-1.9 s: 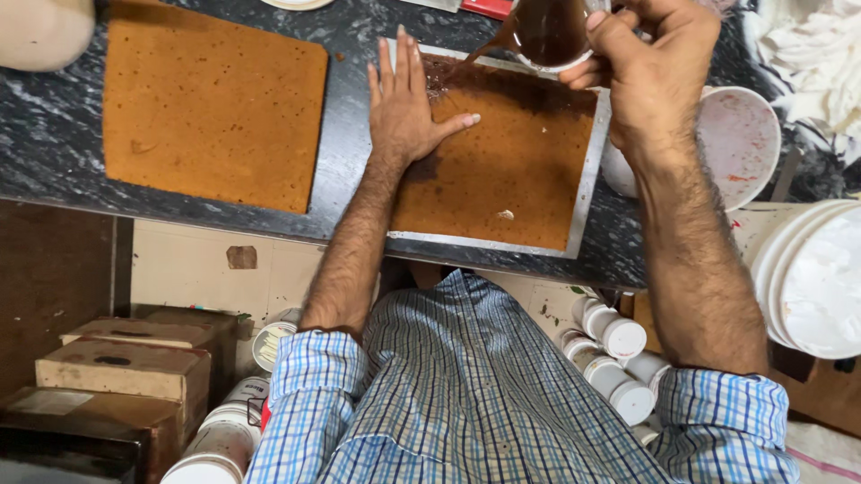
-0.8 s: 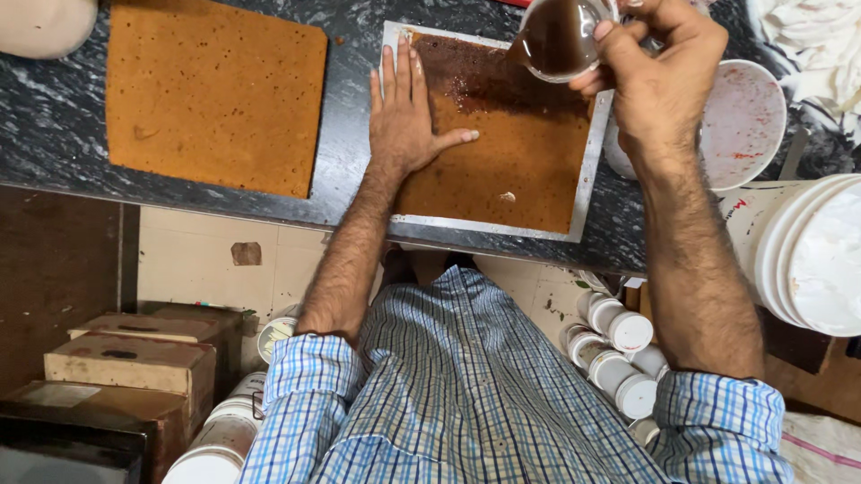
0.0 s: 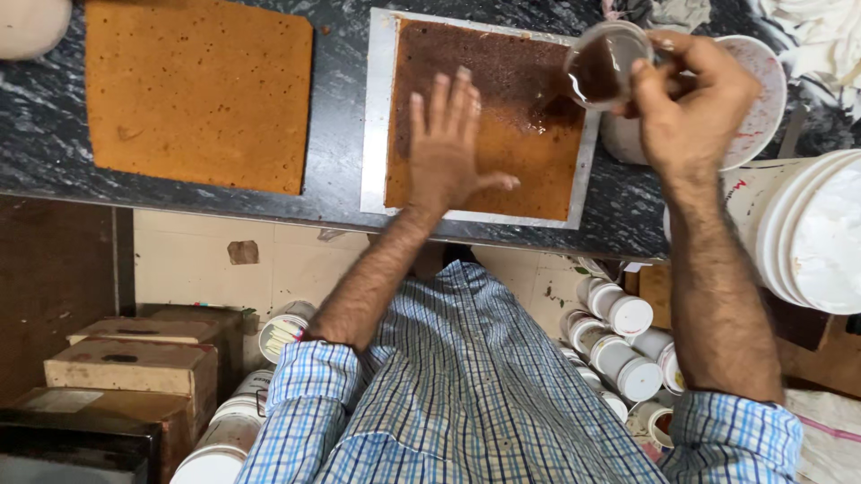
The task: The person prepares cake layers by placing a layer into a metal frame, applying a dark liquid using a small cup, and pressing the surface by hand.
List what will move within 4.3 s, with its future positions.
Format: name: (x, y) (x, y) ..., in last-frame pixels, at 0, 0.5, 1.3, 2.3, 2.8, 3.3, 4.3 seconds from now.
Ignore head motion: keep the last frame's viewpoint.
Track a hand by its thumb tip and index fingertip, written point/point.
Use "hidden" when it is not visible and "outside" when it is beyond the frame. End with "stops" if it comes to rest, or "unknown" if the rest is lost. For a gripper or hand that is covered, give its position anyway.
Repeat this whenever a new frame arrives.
small clear plastic cup: (607, 65) (594, 67) (533, 101) (701, 127) (665, 107) (669, 116) (504, 113)
left hand: (513, 193)/(475, 94) (499, 146)/(435, 58) (480, 180)/(418, 98) (475, 227)/(427, 140) (469, 214)/(409, 125) (506, 233)/(483, 148) (456, 182)/(395, 95)
right hand: (652, 63)/(648, 42) (635, 64)/(639, 48) (566, 105)/(564, 88) (716, 120)/(722, 120) (671, 142)/(651, 120) (692, 115)/(675, 90) (535, 110)/(530, 85)

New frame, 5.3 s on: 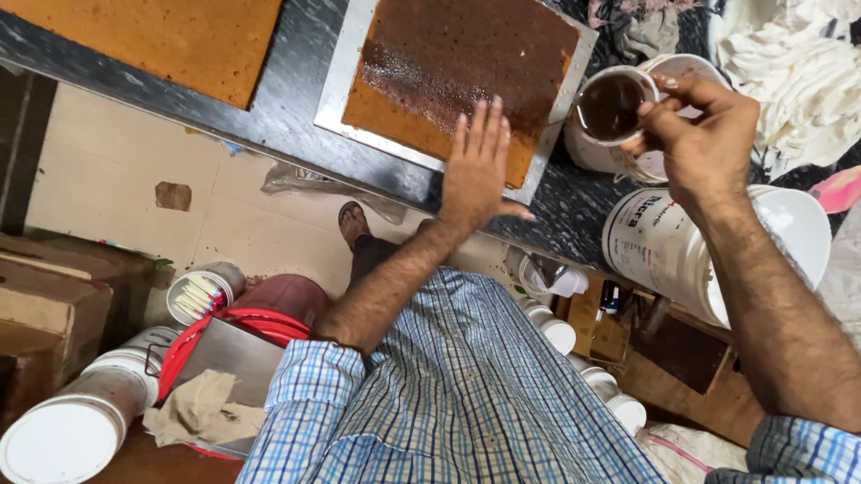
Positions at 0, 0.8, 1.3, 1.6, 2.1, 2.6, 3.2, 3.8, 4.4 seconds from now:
small clear plastic cup: (615, 106) (480, 53) (569, 91) (605, 110) (532, 84) (454, 44) (498, 51) (537, 71) (449, 16)
left hand: (532, 218)/(500, 116) (420, 154)/(366, 50) (496, 192)/(442, 90) (543, 226)/(498, 140) (508, 137)/(405, 112) (448, 103)/(333, 68) (498, 125)/(390, 95) (527, 141)/(429, 114) (449, 97)/(340, 75)
right hand: (648, 104)/(646, 87) (513, 46)/(508, 25) (605, 85)/(604, 63) (643, 108)/(641, 89) (568, 76)/(568, 56) (487, 22)/(483, 12) (534, 48)/(533, 24) (577, 69)/(579, 45) (482, 2)/outside

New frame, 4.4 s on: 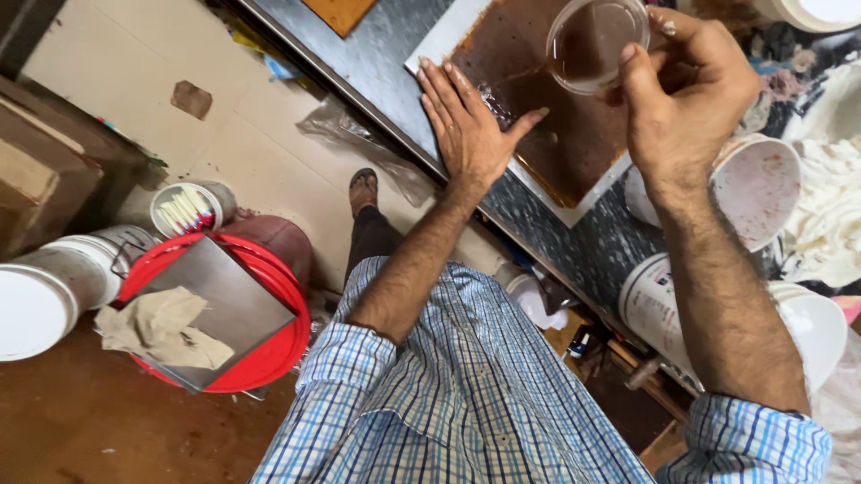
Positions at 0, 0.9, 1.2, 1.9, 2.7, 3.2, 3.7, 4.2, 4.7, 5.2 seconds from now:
small clear plastic cup: (597, 43) (679, 2) hidden hidden (755, 143) (734, 147) (776, 199) (773, 191) (770, 183) outside
left hand: (539, 114)/(444, 63) (539, 123)/(521, 11) (561, 85)/outside (538, 136)/(546, 31) (526, 81)/outside (522, 150)/(510, 49) (546, 189)/(556, 89) (495, 103)/(454, 49) (560, 11)/outside (553, 185)/(577, 100)
right hand: (635, 40)/(647, 29) outside/(730, 5) unknown

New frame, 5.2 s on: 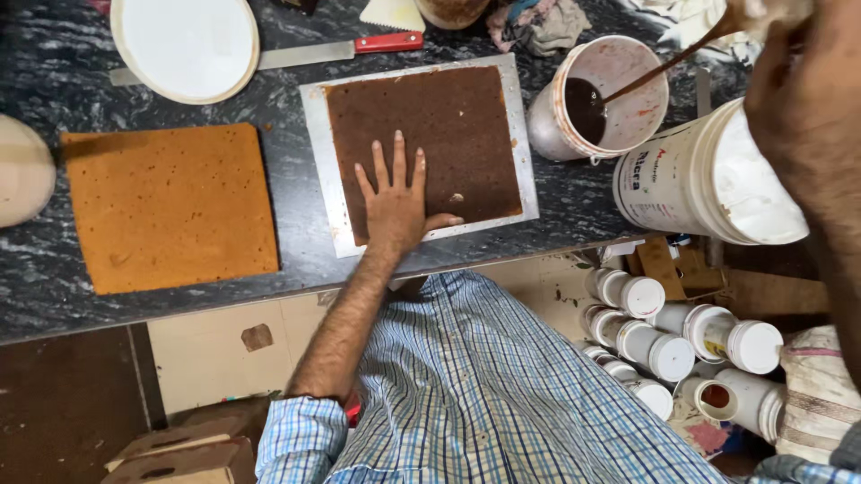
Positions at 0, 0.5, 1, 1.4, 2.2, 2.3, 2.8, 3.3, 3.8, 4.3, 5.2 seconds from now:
small clear plastic cup: (764, 13) (558, 111) (565, 123) (608, 105) (532, 143) (499, 164) (405, 206) (370, 179) (373, 122) (443, 168) (482, 163)
left hand: (460, 223)/(419, 152) (395, 256)/(331, 192) (361, 258)/(290, 228) (352, 190)/(304, 164) (367, 239)/(302, 204) (378, 251)/(311, 212) (384, 255)/(311, 206) (387, 246)/(315, 193) (363, 178)/(297, 126) (433, 274)/(368, 203) (457, 277)/(402, 200)
right hand: (785, 61)/(793, 35) (560, 136)/(558, 117) (582, 121)/(563, 97) (640, 111)/(629, 74) (567, 143)/(565, 126) (531, 162)/(525, 142) (429, 203)/(424, 186) (391, 170)/(387, 153) (400, 99)/(394, 112) (468, 159)/(468, 143) (505, 154)/(505, 134)

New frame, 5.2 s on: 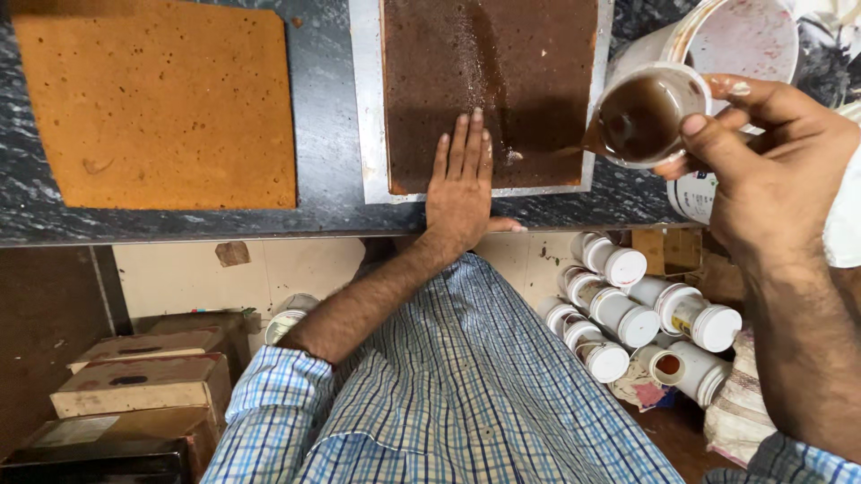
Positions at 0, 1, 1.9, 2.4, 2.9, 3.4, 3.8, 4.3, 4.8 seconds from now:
small clear plastic cup: (651, 114) (708, 107) (675, 159) (533, 153) (560, 82) (554, 72) (549, 63) (541, 50) (515, 54)
left hand: (520, 231)/(481, 128) (563, 218)/(522, 119) (454, 232)/(411, 135) (384, 249)/(320, 163) (277, 195)/(190, 133) outside outside outside/(13, 383) (226, 200)/(203, 165)
right hand: (694, 111)/(704, 83) (755, 110)/(764, 94) (706, 170)/(721, 154) (562, 170)/(570, 149) (522, 140)/(528, 131) (234, 135)/(238, 135) (192, 96)/(198, 103) (560, 28)/(555, 59) (546, 68)/(555, 48)

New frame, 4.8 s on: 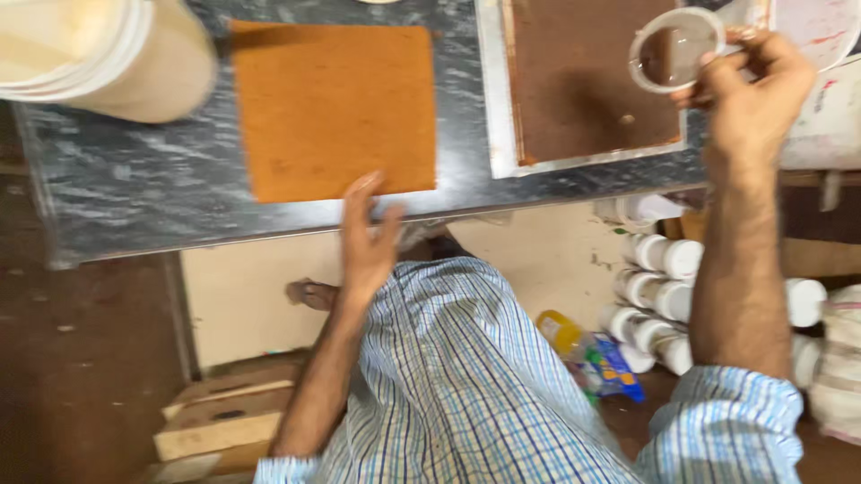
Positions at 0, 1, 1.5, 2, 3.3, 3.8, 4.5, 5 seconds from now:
small clear plastic cup: (677, 50) outside outside outside (813, 22) (784, 15) (819, 75) (819, 75)
long metal palette knife: hidden hidden hidden hidden hidden hidden (852, 210) (840, 194)
left hand: (397, 211)/(378, 183) (595, 59)/outside (603, 41)/outside (580, 175)/(535, 98) (505, 53)/outside (601, 73)/outside (648, 47)/outside (640, 49)/outside
right hand: (709, 54)/(716, 38) outside outside outside outside (847, 31)/(856, 41) (847, 227)/outside (818, 250)/(807, 238)

